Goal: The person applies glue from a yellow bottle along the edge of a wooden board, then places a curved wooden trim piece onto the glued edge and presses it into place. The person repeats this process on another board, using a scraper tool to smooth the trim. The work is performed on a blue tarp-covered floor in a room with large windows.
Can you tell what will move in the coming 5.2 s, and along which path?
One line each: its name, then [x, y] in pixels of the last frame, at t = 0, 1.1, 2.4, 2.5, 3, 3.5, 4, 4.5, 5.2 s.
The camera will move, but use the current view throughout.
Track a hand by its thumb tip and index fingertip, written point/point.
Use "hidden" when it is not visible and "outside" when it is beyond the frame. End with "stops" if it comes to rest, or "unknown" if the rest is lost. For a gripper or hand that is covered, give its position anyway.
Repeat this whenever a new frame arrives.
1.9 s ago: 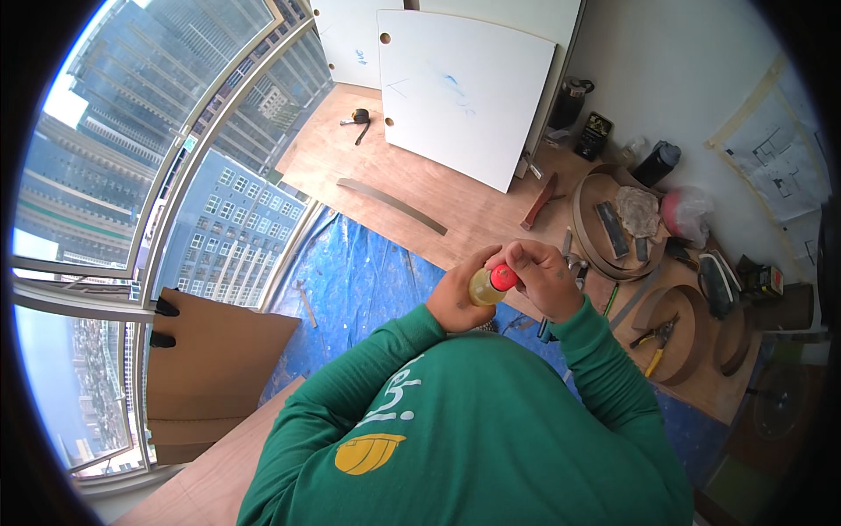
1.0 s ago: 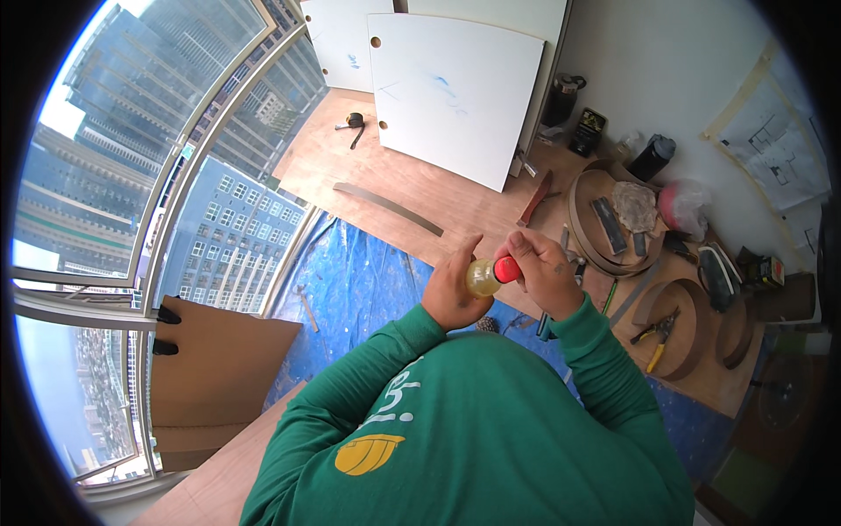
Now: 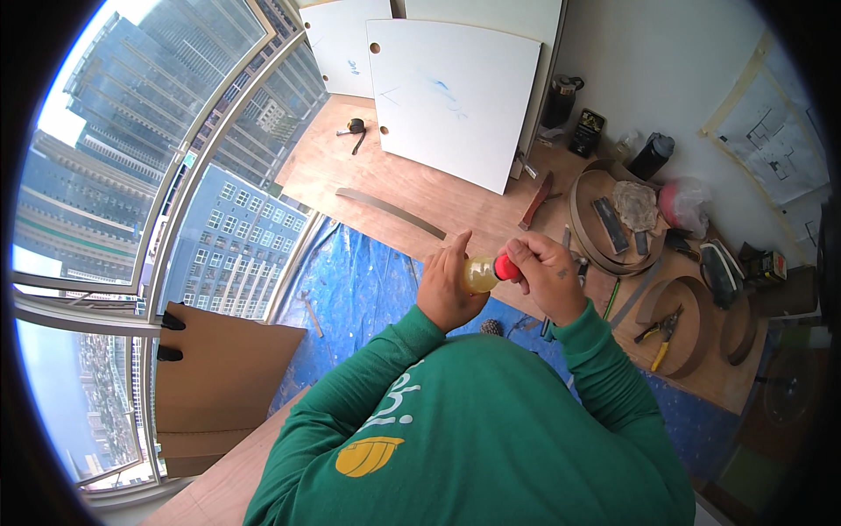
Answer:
yellow glue bottle with red cap: [478, 275] [476, 274] [484, 284] [484, 286] [483, 293] [481, 293] [474, 292] stops
left hand: [481, 285]/[467, 230] [481, 288]/[470, 232] [489, 303]/[488, 245] [488, 305]/[488, 245] [486, 313]/[492, 254] [486, 313]/[490, 254] [480, 308]/[484, 252] [478, 310]/[481, 251] [474, 305]/[469, 247]
right hand: [510, 243]/[504, 259] [510, 241]/[512, 255] [499, 258]/[501, 270] [501, 263]/[499, 271] [505, 282]/[490, 280] [492, 275]/[490, 283] [503, 274]/[480, 272] [492, 267]/[482, 281] [494, 259]/[478, 267]

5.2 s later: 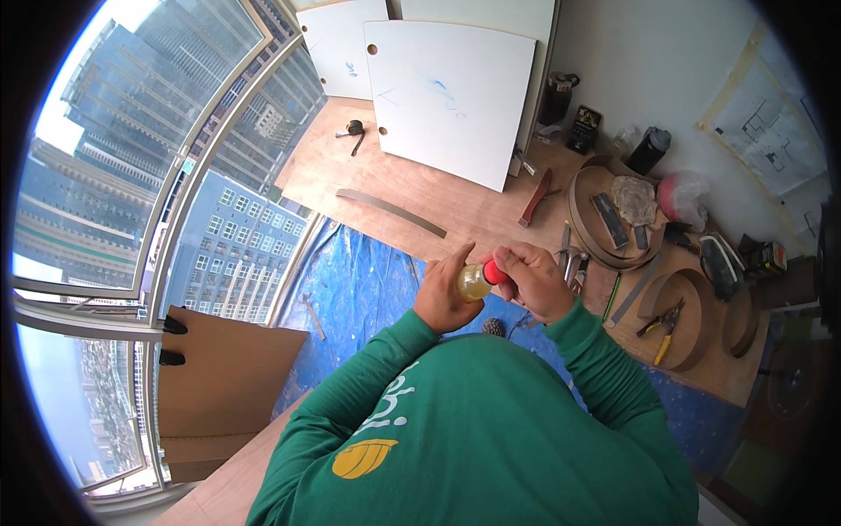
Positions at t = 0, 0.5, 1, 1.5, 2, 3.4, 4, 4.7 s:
yellow glue bottle with red cap: [473, 281] [469, 280] [470, 279] [467, 274] [463, 277] [485, 277] [482, 273] [508, 262]
left hand: [476, 300]/[470, 242] [473, 289]/[460, 234] [479, 287]/[465, 233] [475, 287]/[460, 231] [474, 285]/[458, 229] [490, 290]/[480, 233] [497, 289]/[482, 232] [504, 281]/[517, 218]
right hand: [496, 252]/[480, 261] [509, 250]/[505, 260] [506, 250]/[513, 257] [523, 259]/[526, 270] [551, 370]/[562, 376] [561, 371]/[559, 383] [531, 283]/[533, 297] [528, 237]/[492, 243]

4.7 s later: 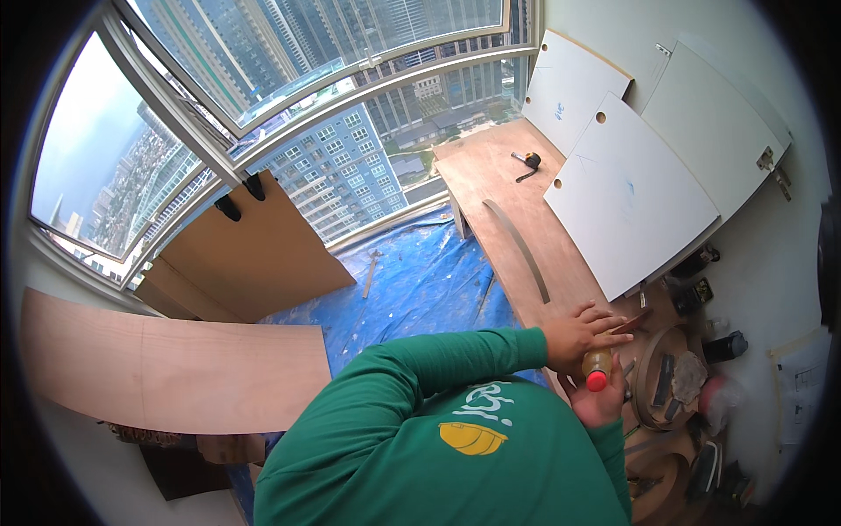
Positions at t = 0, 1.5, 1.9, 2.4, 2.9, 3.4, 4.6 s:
yellow glue bottle with red cap: [597, 362] [528, 179] [508, 176] [505, 176] [506, 177] [499, 179] [495, 183]
left hand: [584, 373]/[630, 336] [509, 243]/[504, 230] [509, 242]/[503, 225] unknown
right hand: [623, 354]/[593, 339] [522, 180]/[523, 175] [503, 174]/[507, 171] [499, 170]/[505, 171] [500, 172]/[505, 173] [492, 180]/[496, 176] [488, 194]/[488, 187]

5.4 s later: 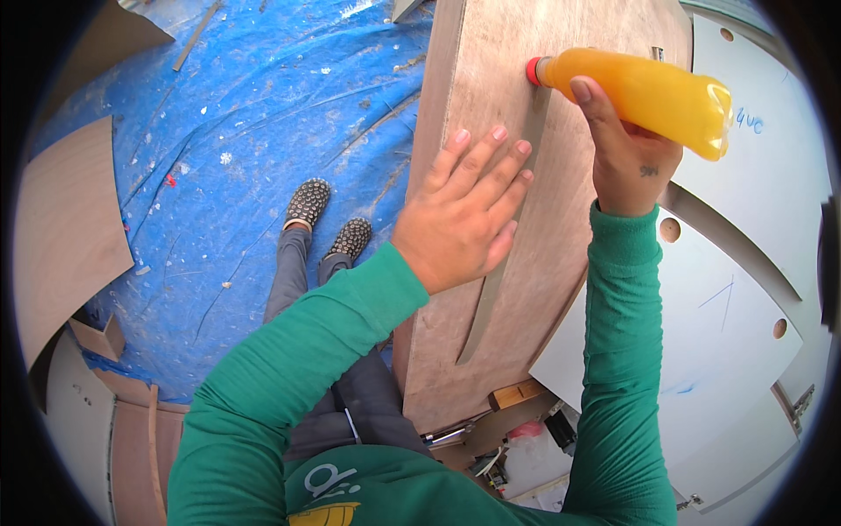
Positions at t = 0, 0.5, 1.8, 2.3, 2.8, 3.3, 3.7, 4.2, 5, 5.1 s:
yellow glue bottle with red cap: [636, 96] [643, 86] [642, 108] [626, 142] [631, 122] [640, 122] [642, 130] [628, 169] [603, 221] [619, 192]
right hand: [578, 82]/[602, 67] [586, 68]/[609, 58] [591, 88]/[616, 76] [569, 126]/[597, 104] [567, 114]/[593, 91] [586, 112]/[609, 97] [584, 120]/[605, 106] [565, 155]/[586, 131] [549, 196]/[572, 172] [561, 169]/[582, 149]

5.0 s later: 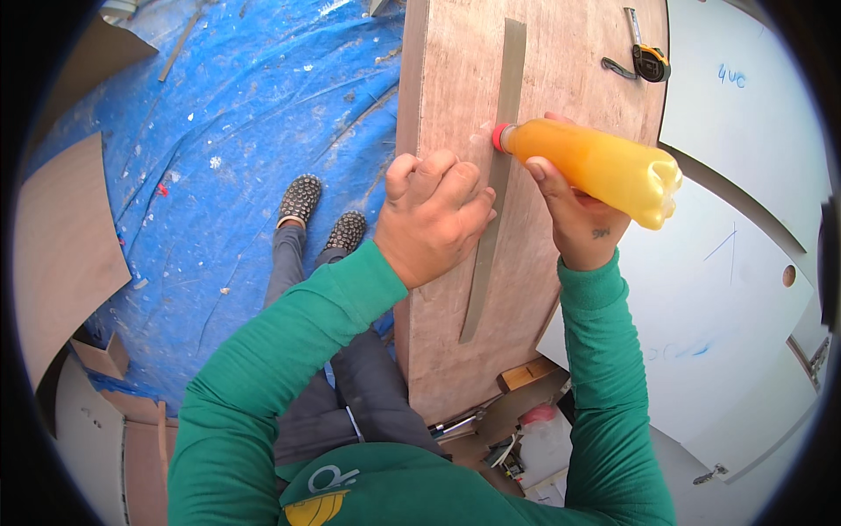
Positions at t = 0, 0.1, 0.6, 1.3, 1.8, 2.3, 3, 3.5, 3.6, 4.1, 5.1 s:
yellow glue bottle with red cap: [593, 166] [605, 135] [602, 191] [591, 172] [585, 212] [582, 210] [598, 141] [604, 110] [607, 83] [595, 179] [577, 243]
left hand: [480, 213]/[487, 201] [481, 213]/[487, 201] [481, 214]/[486, 204] [482, 213]/[485, 208] [481, 215]/[484, 209] [476, 222]/[486, 214] [476, 223]/[478, 220] stops
right hand: [535, 146]/[555, 121] [543, 118]/[562, 98] [555, 187]/[583, 154] [605, 171]/[590, 153] [541, 208]/[573, 174] [528, 203]/[559, 164] [536, 136]/[558, 106] [548, 103]/[567, 82] [552, 77]/[574, 60] [539, 176]/[561, 143] [521, 234]/[551, 197]

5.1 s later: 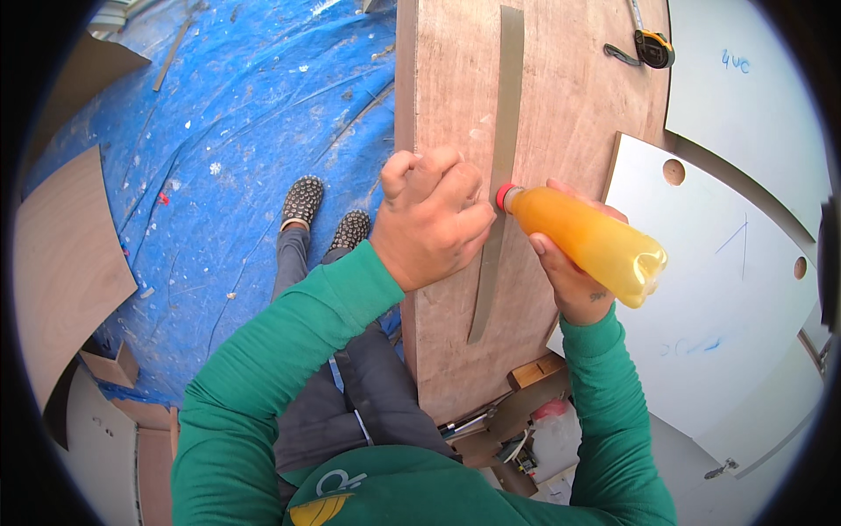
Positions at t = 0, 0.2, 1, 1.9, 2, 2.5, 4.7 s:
yellow glue bottle with red cap: [586, 239] [594, 208] [574, 251] [584, 246] [580, 262] [577, 261] [575, 250]
left hand: [478, 220]/[479, 216] [474, 239]/[484, 228] [471, 275]/[484, 257] [463, 276]/[485, 255] [463, 276]/[485, 254] unknown
right hand: [528, 231]/[557, 191] [529, 204]/[563, 163] [512, 240]/[540, 200] [526, 239]/[568, 199] [522, 248]/[558, 212] [514, 251]/[540, 218] [517, 233]/[541, 199]

